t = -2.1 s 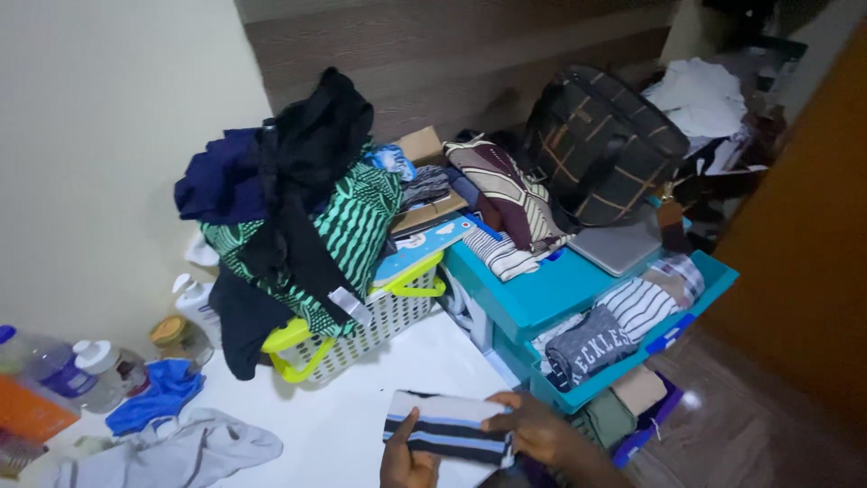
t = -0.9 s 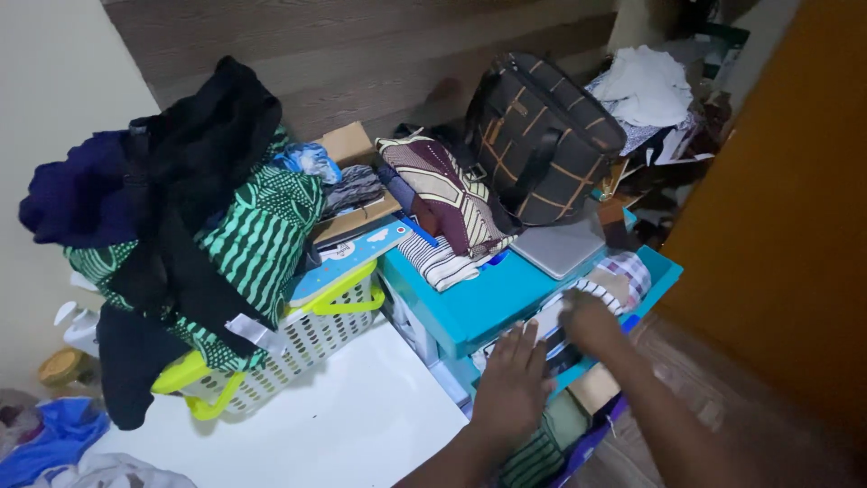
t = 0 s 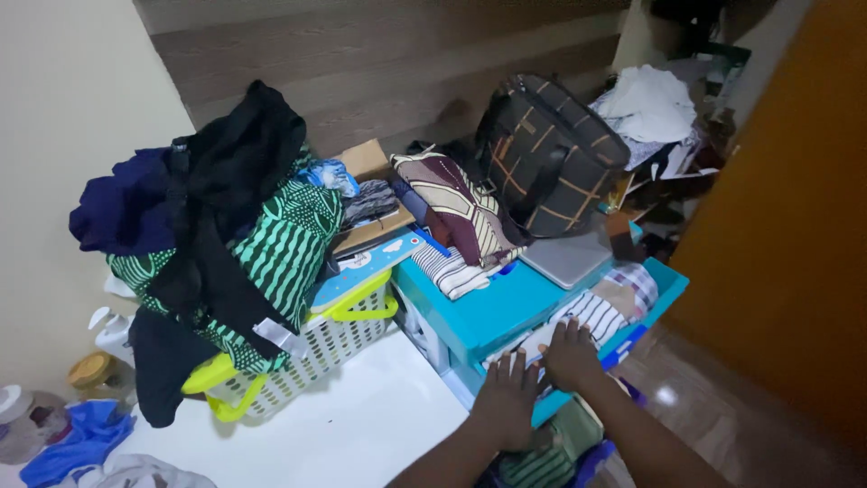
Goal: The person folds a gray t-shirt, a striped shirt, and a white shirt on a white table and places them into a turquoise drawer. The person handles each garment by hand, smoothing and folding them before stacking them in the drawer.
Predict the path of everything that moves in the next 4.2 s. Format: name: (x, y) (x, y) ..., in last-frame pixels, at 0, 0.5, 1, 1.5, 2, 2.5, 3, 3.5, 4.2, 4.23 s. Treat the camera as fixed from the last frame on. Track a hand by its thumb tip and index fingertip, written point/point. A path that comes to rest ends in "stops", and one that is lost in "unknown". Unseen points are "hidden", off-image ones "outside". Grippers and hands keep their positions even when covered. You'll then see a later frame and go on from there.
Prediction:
white top with thin straps: (135, 476) (135, 476) (135, 476) (135, 476) (135, 476) outside outside outside (295, 484) (305, 487)
left hand: (550, 438)/(529, 363) (511, 435)/(497, 389) (334, 448)/(323, 433) outside outside outside (71, 472)/(64, 459) outside/(284, 469) outside outside
right hand: (539, 356)/(561, 326) (535, 333)/(543, 316) (345, 411)/(332, 397) outside outside outside outside/(220, 487) (198, 473)/outside (228, 486)/outside (228, 477)/outside

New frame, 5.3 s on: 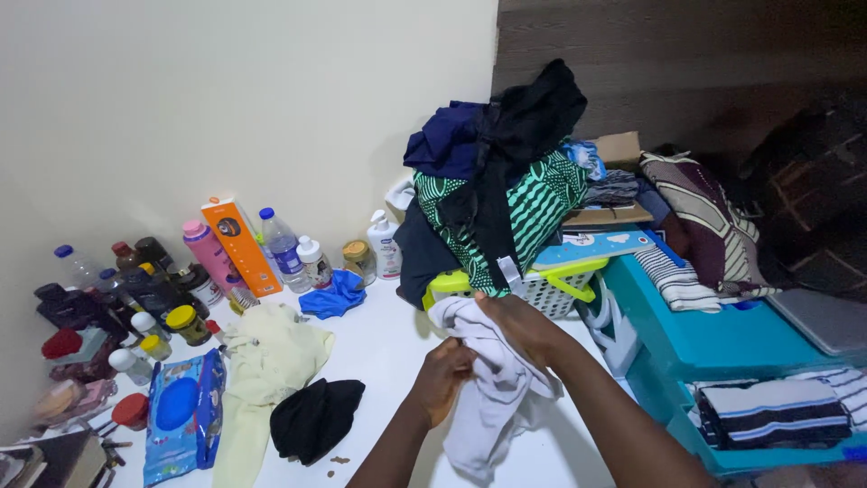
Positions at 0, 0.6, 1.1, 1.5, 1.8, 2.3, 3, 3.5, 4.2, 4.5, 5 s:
white top with thin straps: (490, 380) (479, 345) (490, 343) (512, 365) (502, 365) (501, 379) (490, 361) (504, 303) (500, 342) (495, 384) (508, 310)
left hand: (474, 348)/(485, 336) (418, 286)/(428, 283) (429, 295)/(427, 269) (467, 326)/(454, 304) (457, 303)/(454, 302) (496, 298)/(500, 290) (403, 311)/(396, 304) (429, 259)/(427, 238) (403, 277)/(405, 284) (390, 372)/(387, 332) (401, 297)/(405, 291)
right hand: (477, 295)/(481, 327) (497, 279)/(518, 303) (537, 250)/(513, 264) (507, 274)/(475, 289) (516, 265)/(480, 293) (506, 294)/(498, 303) (576, 300)/(602, 271) (629, 202)/(635, 198) (660, 212)/(608, 216) (601, 308)/(608, 305) (621, 298)/(617, 257)

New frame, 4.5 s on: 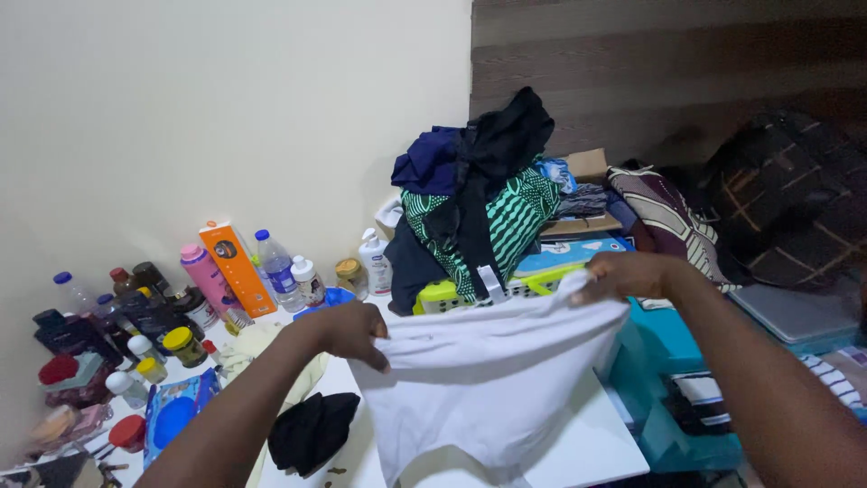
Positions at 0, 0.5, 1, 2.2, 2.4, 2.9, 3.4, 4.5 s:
white top with thin straps: (481, 380) (491, 310) (489, 334) (449, 300) (448, 309) (473, 302) (474, 294) (496, 335)
left hand: (383, 370)/(379, 336) (392, 301)/(395, 296) (407, 294)/(380, 309) (423, 214)/(423, 179) (422, 215)/(421, 182) (394, 237)/(396, 230) (394, 251)/(398, 212) (428, 326)/(444, 328)
right hand: (575, 306)/(583, 305) (592, 295)/(587, 260) (598, 250)/(596, 249) (516, 315)/(504, 323) (502, 302)/(493, 322) (560, 249)/(542, 249) (586, 241)/(563, 230) (572, 255)/(543, 241)

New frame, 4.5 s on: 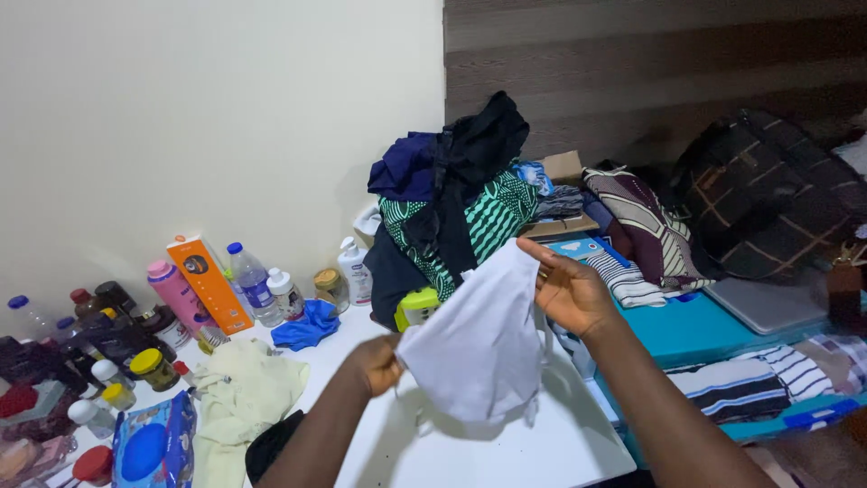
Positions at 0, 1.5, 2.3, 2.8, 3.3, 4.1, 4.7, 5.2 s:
white top with thin straps: (478, 339) (466, 331) (463, 337) (412, 341) (406, 330) (391, 365) (438, 380) (452, 434)
left hand: (410, 333)/(426, 333) (384, 283)/(386, 260) (383, 284)/(375, 275) (336, 281)/(348, 275) (388, 315)/(394, 304) (362, 345)/(377, 335) (319, 331)/(362, 340) (364, 411)/(364, 407)
right hand: (549, 256)/(520, 242) (549, 259)/(539, 246) (536, 290)/(548, 281) (439, 349)/(444, 331) (482, 344)/(475, 353) (465, 377)/(447, 389) (538, 310)/(516, 311) (523, 384)/(512, 386)

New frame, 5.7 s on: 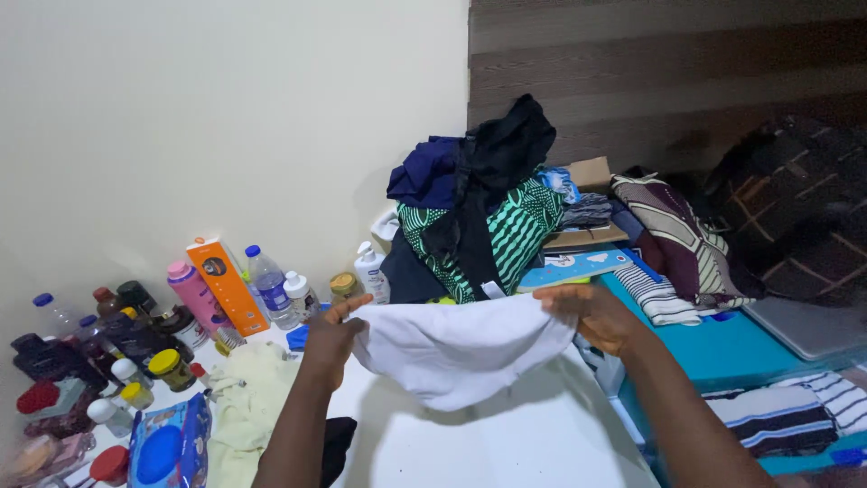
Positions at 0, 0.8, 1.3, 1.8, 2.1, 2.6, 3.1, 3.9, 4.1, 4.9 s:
white top with thin straps: (461, 347) (484, 354) (483, 353) (488, 382) (482, 378) (490, 406) (470, 415) (485, 429) (472, 416) (487, 430)
left hand: (367, 325)/(372, 298) (382, 361)/(374, 321) (362, 326)/(364, 323) (391, 347)/(409, 352) (378, 342)/(386, 342) (369, 363)/(376, 369) (457, 456)/(433, 408) (415, 460)/(412, 454) (411, 471)/(405, 466) outside
right hand: (548, 302)/(536, 297) (591, 316)/(589, 301) (621, 292)/(610, 288) (571, 314)/(560, 313) (574, 317)/(559, 320) (577, 322)/(570, 332) (496, 423)/(495, 388) unknown

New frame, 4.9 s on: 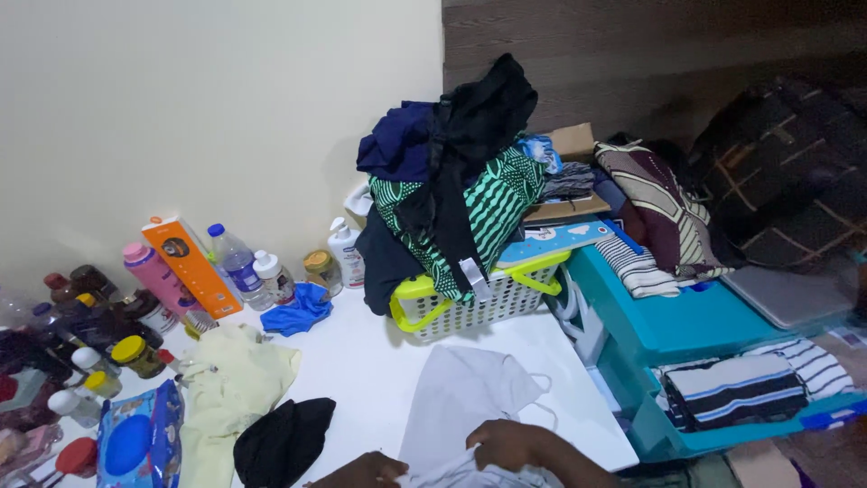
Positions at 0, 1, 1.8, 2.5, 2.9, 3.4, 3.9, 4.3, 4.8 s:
white top with thin straps: (463, 413) (476, 379) (479, 355) stops
left hand: (392, 487)/(398, 479) (427, 364)/(425, 368) (481, 396)/(454, 360) (477, 414)/(448, 371) (481, 423)/(446, 376) (484, 425)/(445, 378) (486, 432)/(445, 386) (482, 413)/(457, 369) (482, 405)/(453, 366)
right hand: (478, 467)/(471, 450) (508, 364)/(515, 358) (503, 404)/(507, 382) (489, 393)/(491, 358) (463, 431)/(466, 393) (480, 384)/(494, 358) (498, 376)/(507, 346) (476, 416)/(474, 376) (528, 388)/(555, 366)

